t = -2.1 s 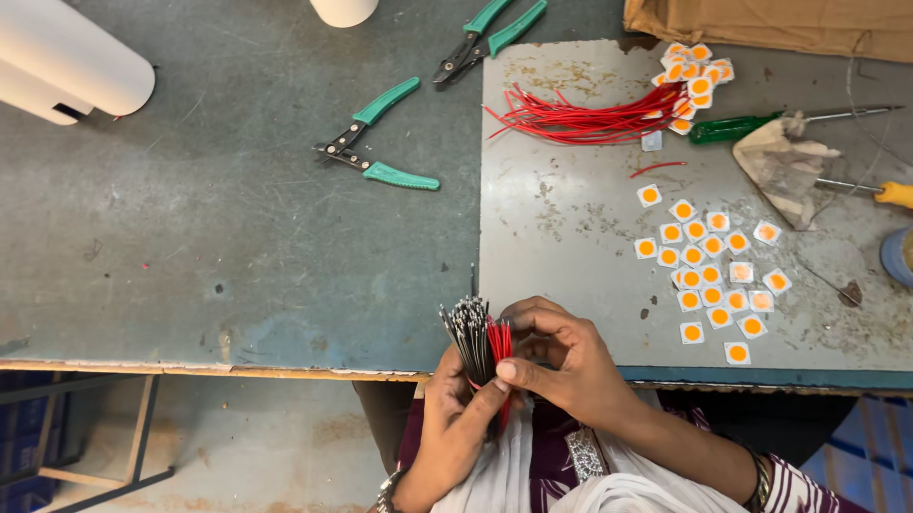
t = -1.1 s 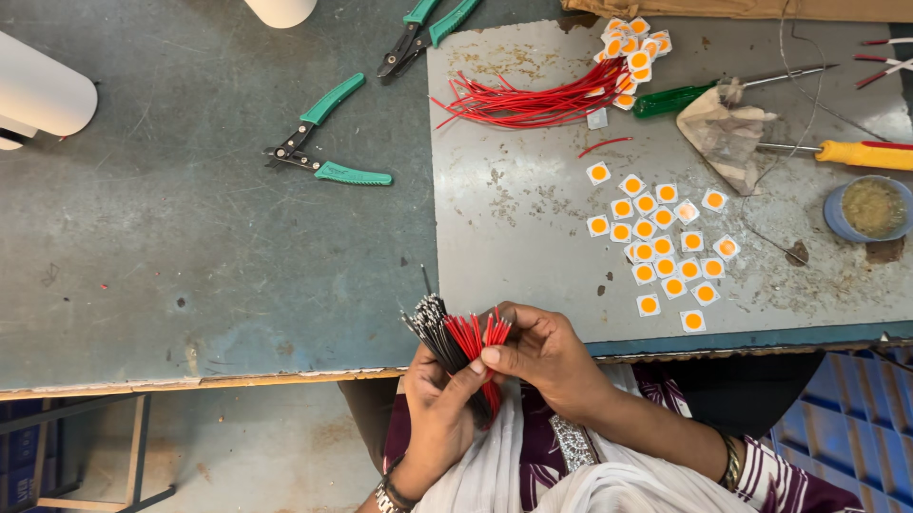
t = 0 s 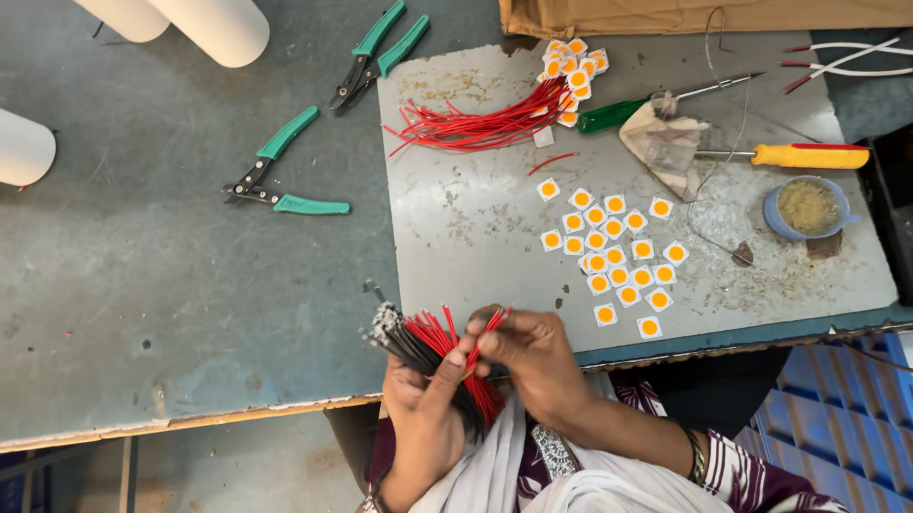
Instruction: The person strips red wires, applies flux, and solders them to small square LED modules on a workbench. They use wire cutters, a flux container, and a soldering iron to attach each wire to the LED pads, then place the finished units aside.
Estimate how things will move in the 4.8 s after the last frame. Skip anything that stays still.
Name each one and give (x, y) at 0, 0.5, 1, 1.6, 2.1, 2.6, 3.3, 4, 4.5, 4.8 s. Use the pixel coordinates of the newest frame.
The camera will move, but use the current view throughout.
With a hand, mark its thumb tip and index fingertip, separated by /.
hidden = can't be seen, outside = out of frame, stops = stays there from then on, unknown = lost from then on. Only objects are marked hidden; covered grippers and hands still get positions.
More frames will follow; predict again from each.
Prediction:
banded bundle of mostly black wires: (422, 356) (341, 463) (224, 304) stops
small bunch of red wires: (476, 353) (553, 232) (451, 345) (477, 319) (490, 319) (504, 315) (508, 324) (497, 339) (435, 370) (443, 358)
left hand: (455, 353)/(441, 330) (398, 433)/(363, 432) (434, 394)/(425, 351) (472, 338)/(472, 316) (487, 338)/(489, 328) (494, 333)/(502, 321) (511, 333)/(515, 319) (492, 359)/(505, 356) (428, 383)/(459, 379) (440, 374)/(469, 367)
right hand: (483, 338)/(472, 329) (629, 156)/(612, 143) (467, 338)/(458, 331) (486, 332)/(497, 253) (496, 329)/(489, 276) (515, 314)/(508, 269) (513, 318)/(512, 285) (501, 344)/(479, 334) (446, 378)/(424, 368) (459, 356)/(459, 362)

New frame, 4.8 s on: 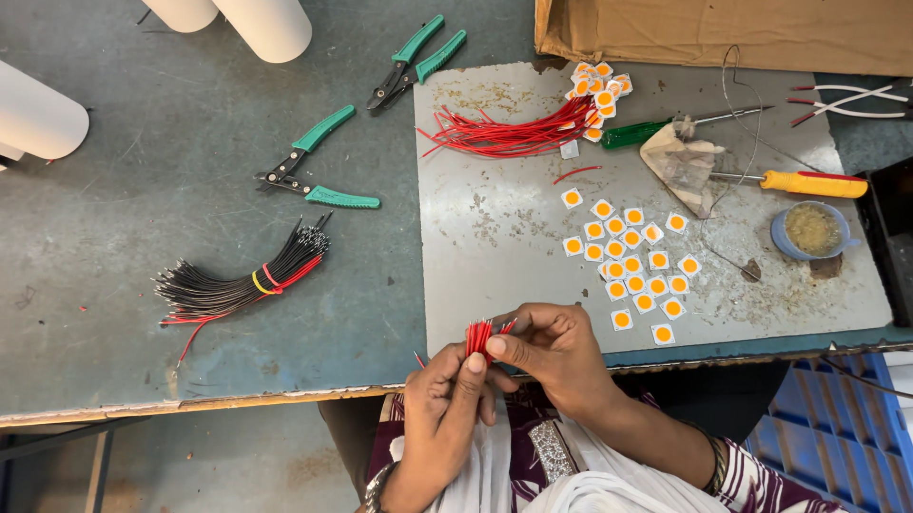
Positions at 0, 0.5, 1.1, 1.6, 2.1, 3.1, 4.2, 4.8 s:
small bunch of red wires: (478, 343) (477, 337) (486, 329) (489, 327) (499, 334) (375, 376) (374, 334) (441, 375)
green-handled wire stripper: (305, 168) (305, 168) (305, 168) (305, 168) (305, 168) (305, 168) (352, 109) (589, 319)
left hand: (475, 358)/(501, 355) (475, 348)/(498, 351) (488, 347)/(505, 343) (492, 343)/(509, 336) (500, 350)/(513, 366) (368, 385)/(396, 393) (372, 340)/(388, 352) (453, 376)/(463, 380)
right hand: (495, 342)/(493, 348) (496, 333)/(497, 343) (503, 319)/(501, 309) (502, 334)/(497, 296) (507, 338)/(492, 305) (301, 201)/(275, 109) (355, 154)/(324, 80) (593, 384)/(544, 292)

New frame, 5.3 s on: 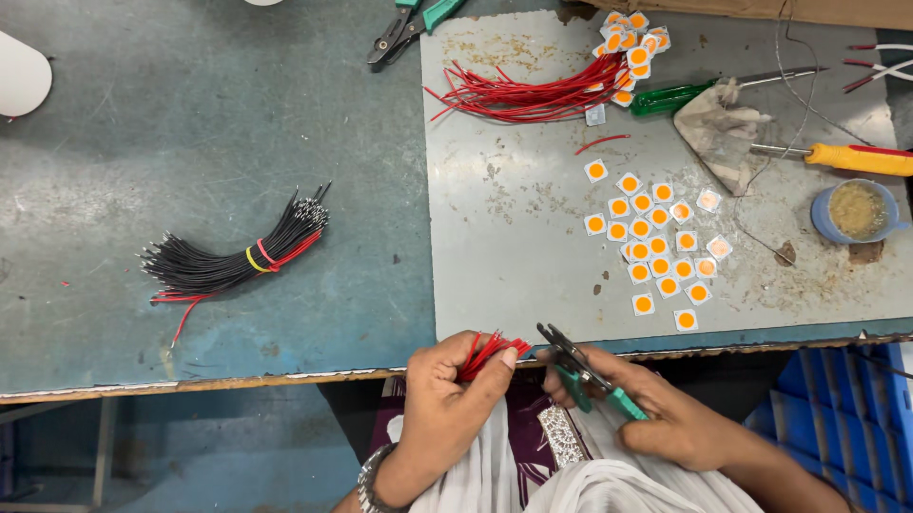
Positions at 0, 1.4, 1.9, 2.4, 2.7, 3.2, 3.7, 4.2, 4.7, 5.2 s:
green-handled wire stripper: (579, 373) (570, 387) (563, 380) (562, 387) (564, 391) (568, 391) (566, 383) (566, 377) (566, 388) (569, 392)
left hand: (507, 356)/(502, 376) (515, 363)/(512, 383) (513, 359)/(518, 367) (511, 362)/(511, 370) (510, 368)/(512, 375) (512, 371)/(519, 375) (514, 363)/(521, 370) (507, 361)/(512, 372) (511, 365)/(507, 387) (512, 370)/(510, 394)
right hand: (622, 436)/(554, 357) (610, 447)/(541, 376) (602, 442)/(538, 364) (606, 452)/(536, 367) (605, 453)/(537, 371) (609, 452)/(542, 379) (603, 441)/(549, 382) (612, 446)/(542, 363) (608, 452)/(536, 369) (613, 452)/(534, 372)

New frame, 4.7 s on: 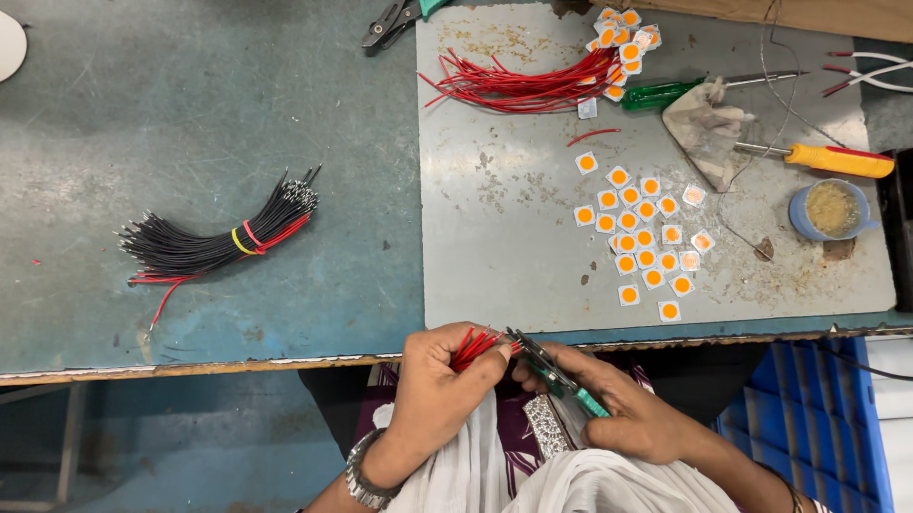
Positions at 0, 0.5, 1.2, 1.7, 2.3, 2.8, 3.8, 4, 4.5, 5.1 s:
small bunch of red wires: (472, 349) (473, 352) (477, 349) (478, 333) (494, 326) (495, 332) (490, 332) (485, 333) (448, 354) (570, 349)
green-handled wire stripper: (553, 375) (556, 378) (567, 364) (564, 358) (566, 357) (567, 360) (564, 363) (576, 351) (382, 165) (386, 166)
left hand: (502, 348)/(496, 370) (502, 352)/(499, 377) (503, 350)/(502, 367) (498, 338)/(494, 326) (489, 327)/(496, 322) (493, 335)/(496, 331) (485, 333)/(492, 332) (480, 336)/(490, 337) (435, 365)/(475, 371) (570, 365)/(561, 377)
right hand: (594, 435)/(524, 355) (598, 436)/(523, 357) (611, 434)/(538, 353) (597, 420)/(533, 343) (600, 417)/(533, 344) (603, 425)/(536, 347) (601, 431)/(533, 351) (596, 420)/(536, 329) (378, 211)/(352, 137) (588, 370)/(551, 334)

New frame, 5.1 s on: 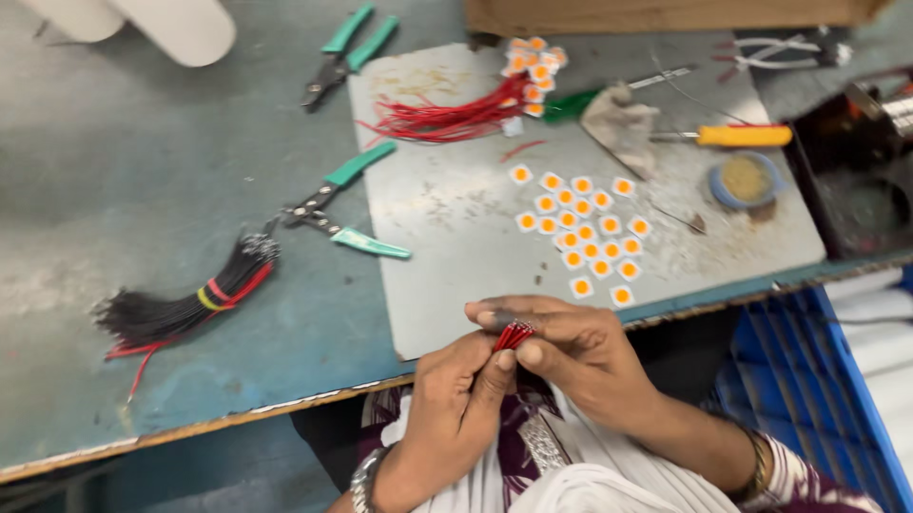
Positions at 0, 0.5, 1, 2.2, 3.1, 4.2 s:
small bunch of red wires: (508, 339) (603, 306) (578, 297) (461, 289) (500, 327) (655, 382)
small blue flux cup: (743, 181) (743, 181) (743, 181) (743, 181) (782, 262) (695, 365)
left hand: (507, 353)/(508, 368) (608, 330)/(598, 315) (580, 321)/(579, 329) (466, 298)/(461, 287) (505, 340)/(501, 327) (651, 384)/(641, 400)
right hand: (522, 354)/(490, 329) (616, 311)/(585, 291) (579, 310)/(572, 272) (740, 211)/(837, 161) (756, 288)/(897, 246) (694, 388)/(831, 345)

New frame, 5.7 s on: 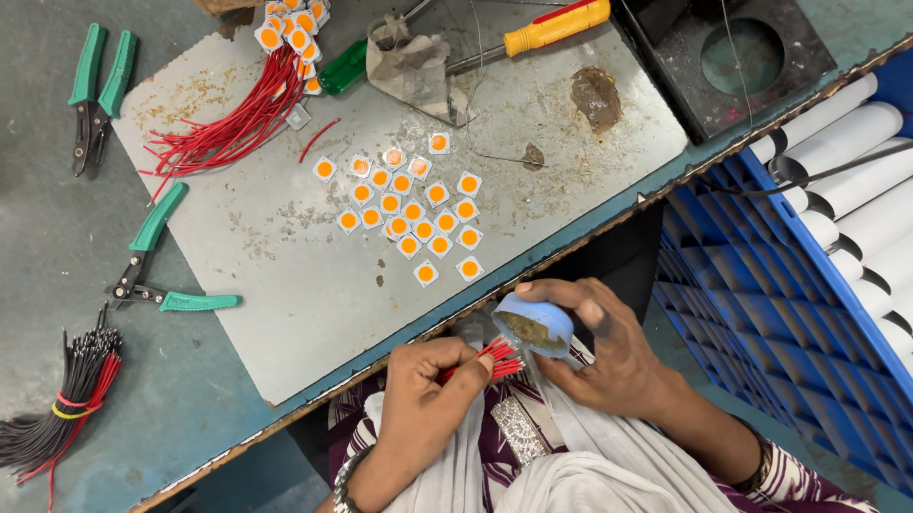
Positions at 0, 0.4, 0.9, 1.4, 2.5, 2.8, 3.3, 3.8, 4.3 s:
small bunch of red wires: (488, 363) (484, 365) (480, 365) (480, 362) (481, 367) (480, 366) (480, 376) (461, 369) (466, 357)
small blue flux cup: (534, 325) (529, 330) (519, 343) (525, 334) (516, 345) (525, 329) (523, 328) (501, 339) (494, 339)
left hand: (484, 362)/(479, 383) (478, 366)/(475, 381) (475, 362)/(463, 386) (473, 361)/(464, 385) (475, 362)/(455, 392) (474, 363)/(451, 393) (472, 373)/(467, 388) (456, 367)/(440, 388) (463, 357)/(452, 374)
right hand: (530, 350)/(590, 303) (529, 353)/(589, 307) (520, 367)/(575, 328) (527, 351)/(580, 321) (513, 367)/(564, 337) (527, 347)/(579, 315) (528, 343)/(581, 309) (508, 355)/(550, 322) (501, 364)/(540, 320)

